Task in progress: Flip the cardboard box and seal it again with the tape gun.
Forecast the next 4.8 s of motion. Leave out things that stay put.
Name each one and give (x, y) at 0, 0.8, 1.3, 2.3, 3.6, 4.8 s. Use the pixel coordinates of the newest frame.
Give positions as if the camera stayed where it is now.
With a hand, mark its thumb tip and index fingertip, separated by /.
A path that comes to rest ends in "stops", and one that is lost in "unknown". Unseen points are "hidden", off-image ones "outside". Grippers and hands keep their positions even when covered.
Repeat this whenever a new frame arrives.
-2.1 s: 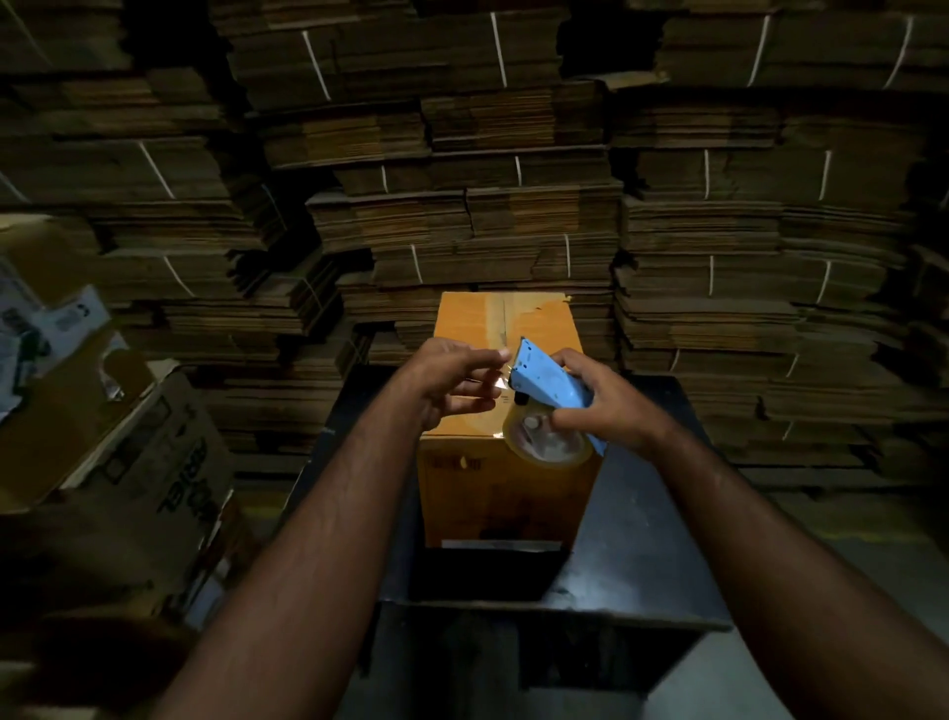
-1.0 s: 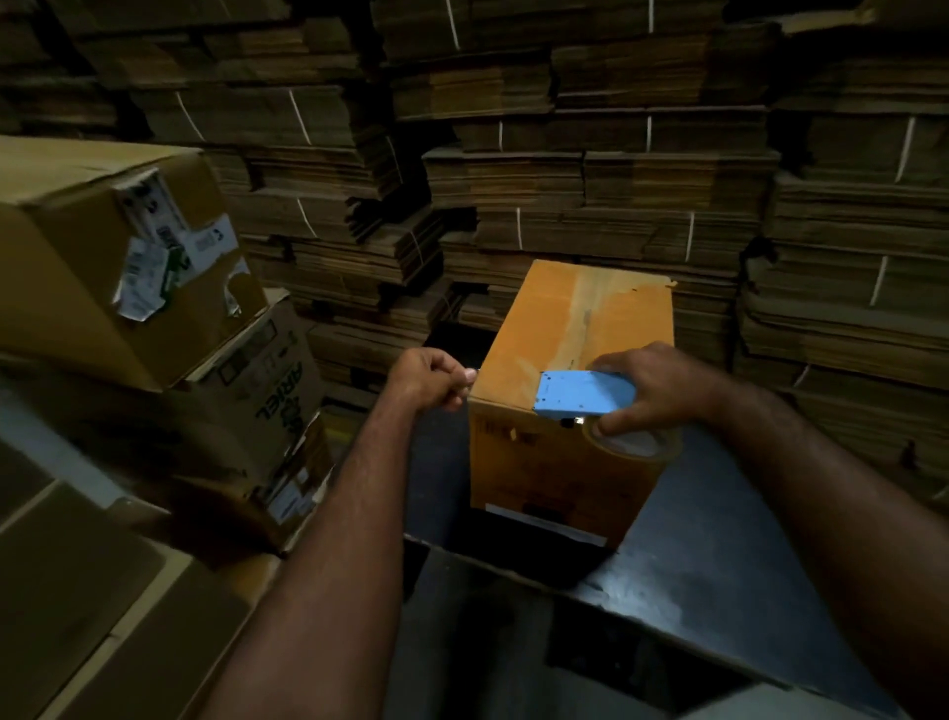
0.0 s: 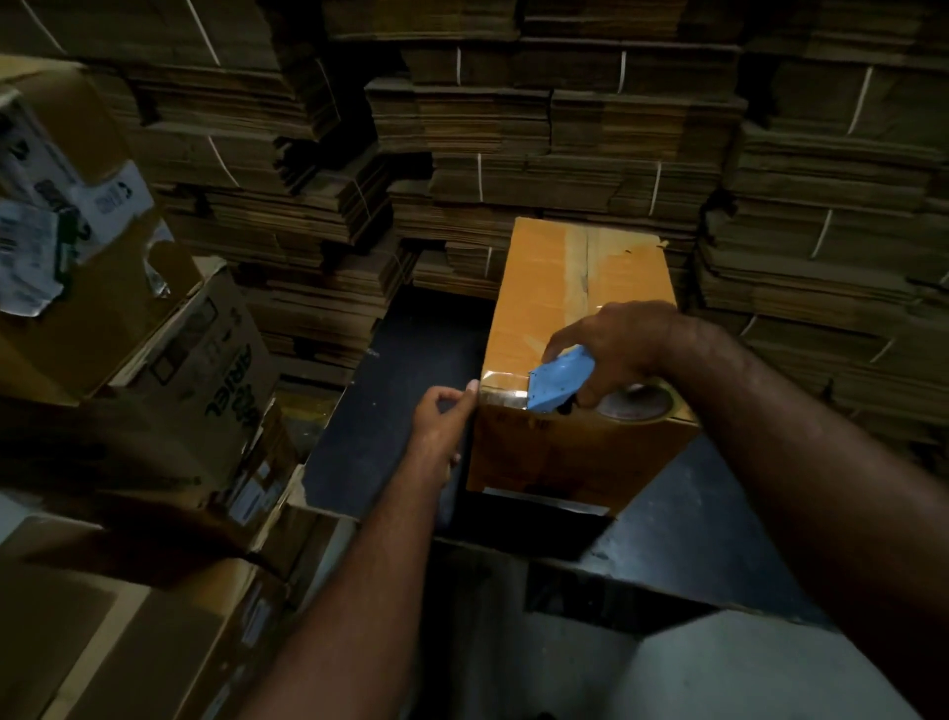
blue tape gun with tape roll: (581, 386) (578, 367) (628, 355) (697, 370) (834, 434) (806, 436)
left hand: (474, 387)/(467, 403) (486, 412)/(491, 353) (484, 393)/(489, 336) (577, 419)/(590, 362) (615, 442)/(639, 378) (645, 444)/(683, 397)
right hand: (577, 406)/(543, 360) (564, 394)/(533, 348) (604, 382)/(571, 343) (654, 392)/(621, 355) (767, 439)/(733, 381) (734, 443)/(708, 386)

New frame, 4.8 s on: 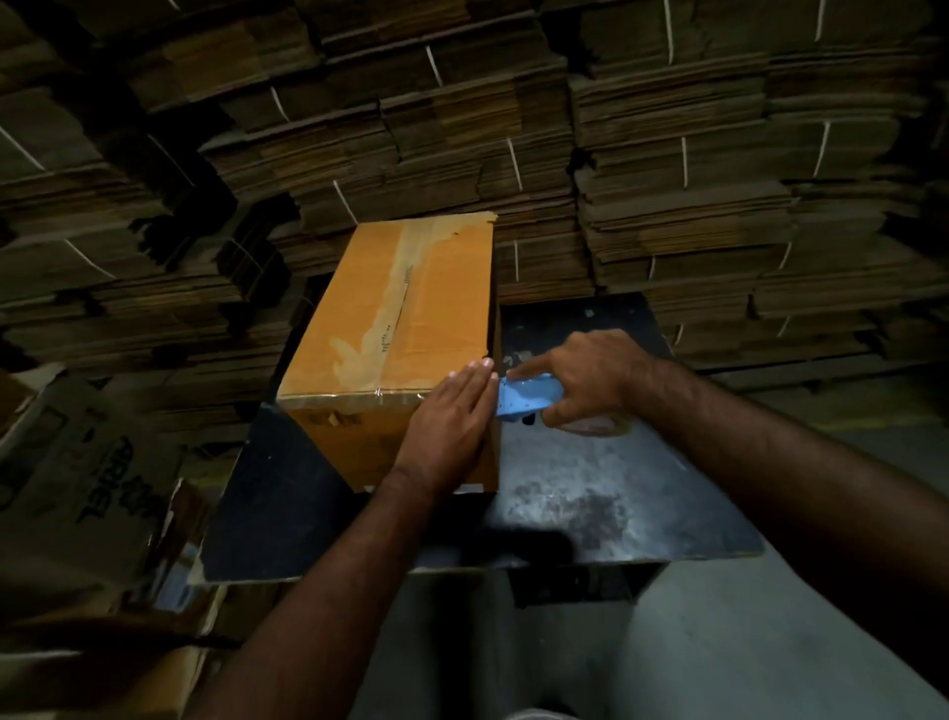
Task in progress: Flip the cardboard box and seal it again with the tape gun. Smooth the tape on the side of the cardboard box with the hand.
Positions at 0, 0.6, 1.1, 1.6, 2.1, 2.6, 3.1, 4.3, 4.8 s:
blue tape gun with tape roll: (544, 398) (576, 428) (642, 488) (606, 487) stops
left hand: (467, 436)/(490, 380) (451, 424)/(483, 379) (453, 411)/(486, 369) (473, 442)/(495, 373) (261, 419)/(305, 438) (281, 407)/(288, 416) (281, 406)/(294, 411) (225, 365)/(277, 363) (256, 367)/(269, 350)
right hand: (533, 414)/(507, 363) (567, 450)/(573, 402) (604, 541)/(631, 496) (581, 446)/(588, 413) (316, 394)/(321, 373) (275, 392)/(297, 366) (279, 386)/(299, 363) (292, 417)/(300, 363) (311, 401)/(327, 368)

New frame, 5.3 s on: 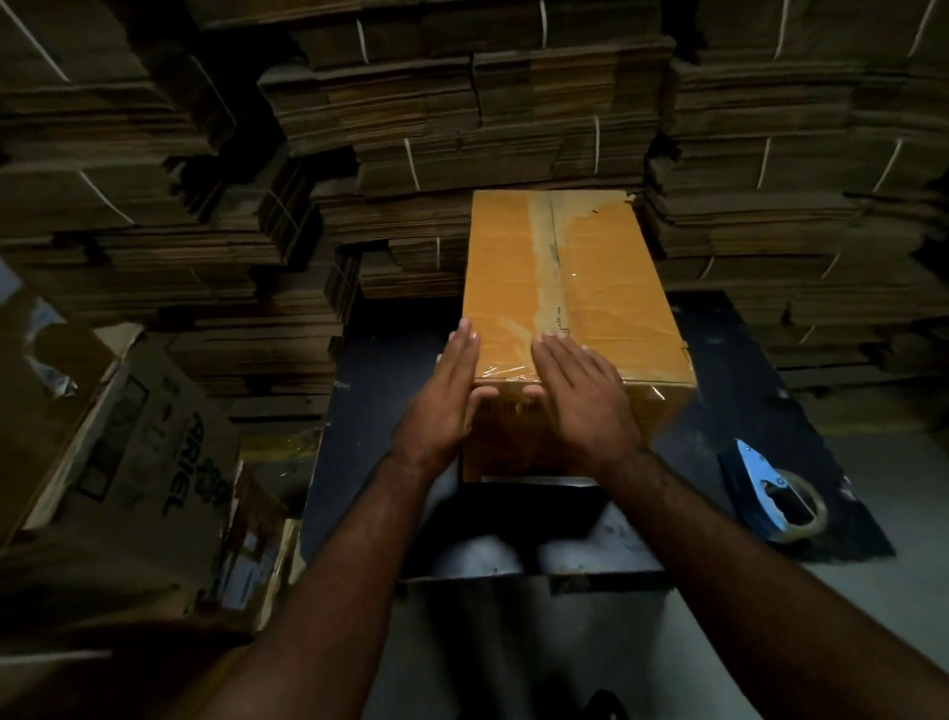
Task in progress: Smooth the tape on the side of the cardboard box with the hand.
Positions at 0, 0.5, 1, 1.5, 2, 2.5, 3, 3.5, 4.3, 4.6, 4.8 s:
left hand: (492, 386)/(473, 334) (532, 376)/(507, 346) (571, 380)/(556, 346) (594, 387)/(587, 348) (621, 388)/(612, 345) (643, 395)/(648, 340) (672, 407)/(697, 346) (717, 371)/(679, 337) (645, 429)/(680, 351) (666, 382)/(661, 343) (655, 384)/(658, 341)
right hand: (530, 381)/(543, 352) (564, 377)/(573, 346) (607, 376)/(616, 341) (635, 378)/(639, 340) (672, 382)/(674, 331) (692, 385)/(696, 325) (719, 380)/(720, 350) (794, 355)/(723, 357) (721, 332)/(688, 331) (704, 370)/(717, 336) (693, 379)/(704, 338)

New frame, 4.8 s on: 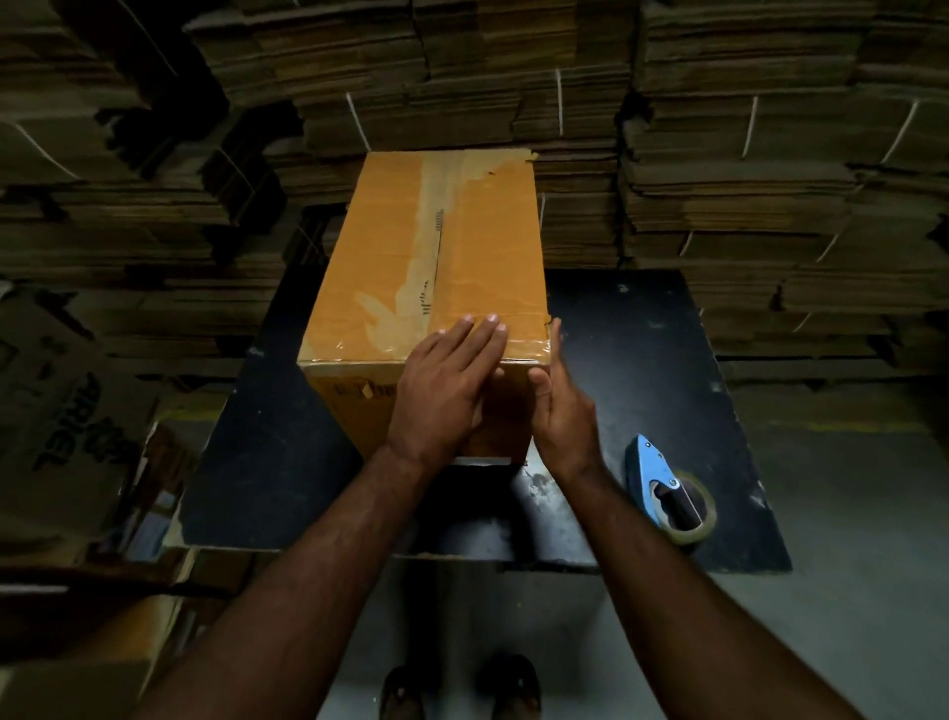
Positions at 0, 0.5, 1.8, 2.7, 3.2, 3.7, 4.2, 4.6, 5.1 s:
orange-brown cardboard box: (434, 301) (434, 301) (434, 369) (455, 346) (412, 311) (381, 307) (421, 309) (448, 333) (440, 362)
left hand: (490, 372)/(498, 324) (464, 421)/(496, 333) (375, 357)/(351, 325) (419, 244)/(375, 242) (402, 230)/(392, 221) (346, 337)/(347, 289) (326, 256)/(308, 251) (391, 309)/(377, 287) (390, 448)/(399, 382)
right hand: (534, 368)/(559, 323) (531, 338)/(573, 330) (522, 362)/(546, 340) (529, 273)/(542, 232) (421, 276)/(426, 284) (351, 220)/(368, 188) (447, 230)/(477, 196) (487, 328)/(532, 280) (486, 446)/(516, 374)

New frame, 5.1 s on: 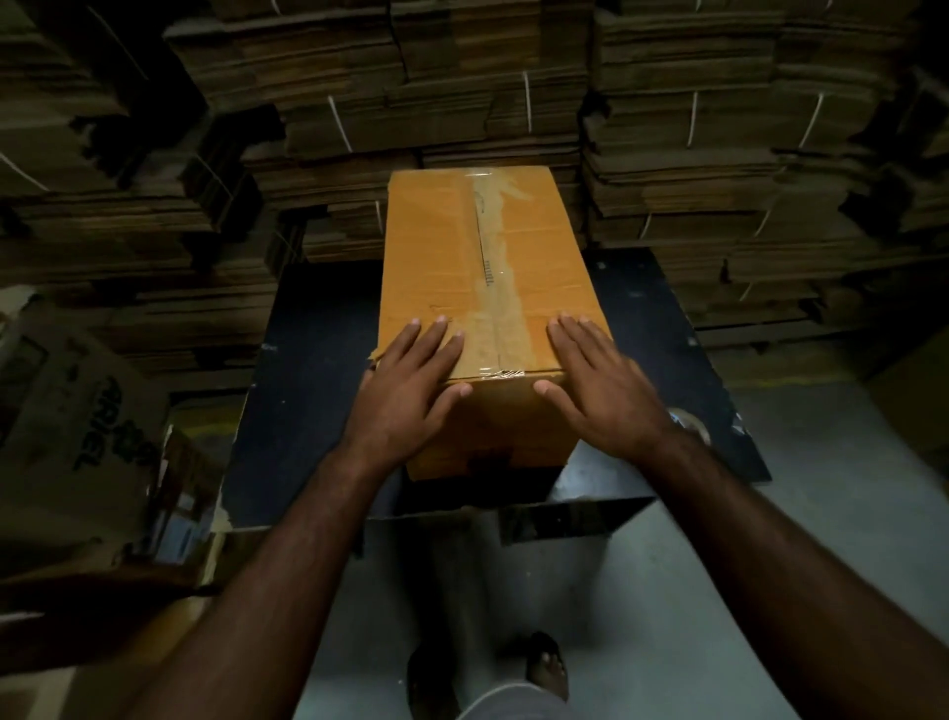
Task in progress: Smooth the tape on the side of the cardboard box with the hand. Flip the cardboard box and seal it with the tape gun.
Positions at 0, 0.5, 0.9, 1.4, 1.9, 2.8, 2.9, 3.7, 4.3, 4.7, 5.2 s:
orange-brown cardboard box: (486, 319) (476, 300) stops
blue tape gun with tape roll: (687, 428) (687, 428) (675, 421) (673, 385) (651, 309) (561, 351) (566, 353) (500, 318) (458, 315) stops
left hand: (466, 385)/(458, 336) (477, 346)/(460, 299) (455, 370)/(479, 314) (482, 321)/(473, 298) (577, 212)/(586, 269) (464, 295)/(461, 312) (455, 292)/(453, 306) (349, 306)/(354, 321) (352, 336)/(355, 347) (362, 337)/(368, 351) (399, 386)/(354, 319)
right hand: (543, 378)/(558, 319) (578, 318)/(583, 279) (644, 445)/(675, 427) (677, 392)/(667, 368) (613, 333)/(630, 271) (552, 382)/(545, 301) (556, 386)/(551, 306) (489, 330)/(459, 261) (447, 330)/(422, 286) stops

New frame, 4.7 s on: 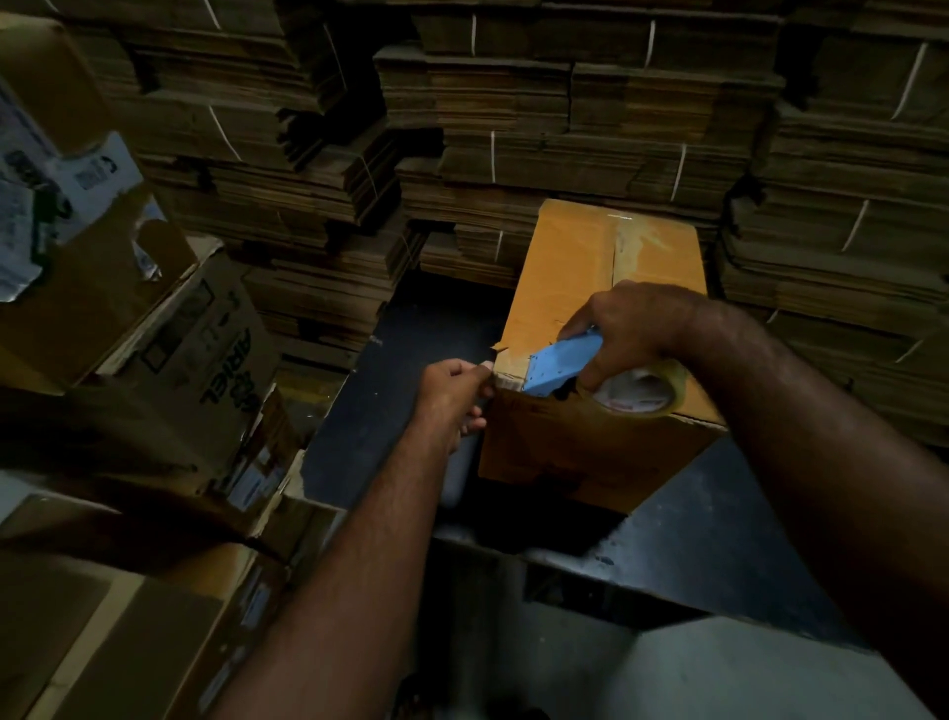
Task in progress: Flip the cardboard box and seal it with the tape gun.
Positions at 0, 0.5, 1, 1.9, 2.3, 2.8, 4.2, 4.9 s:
blue tape gun with tape roll: (593, 373) (593, 374) (578, 364) (614, 362) (667, 378) (670, 381) (778, 433) (786, 455)
left hand: (486, 363)/(487, 378) (509, 420)/(484, 345) (495, 392)/(509, 339) (505, 376)/(513, 319) (517, 380)/(528, 335) (568, 409)/(589, 356) (662, 450)/(698, 383) (662, 455)/(705, 383)
right hand: (578, 384)/(556, 334) (580, 387)/(561, 334) (568, 383)/(545, 323) (600, 371)/(582, 331) (650, 391)/(626, 345) (654, 392)/(636, 349) (764, 450)/(746, 396) (775, 484)/(763, 421)

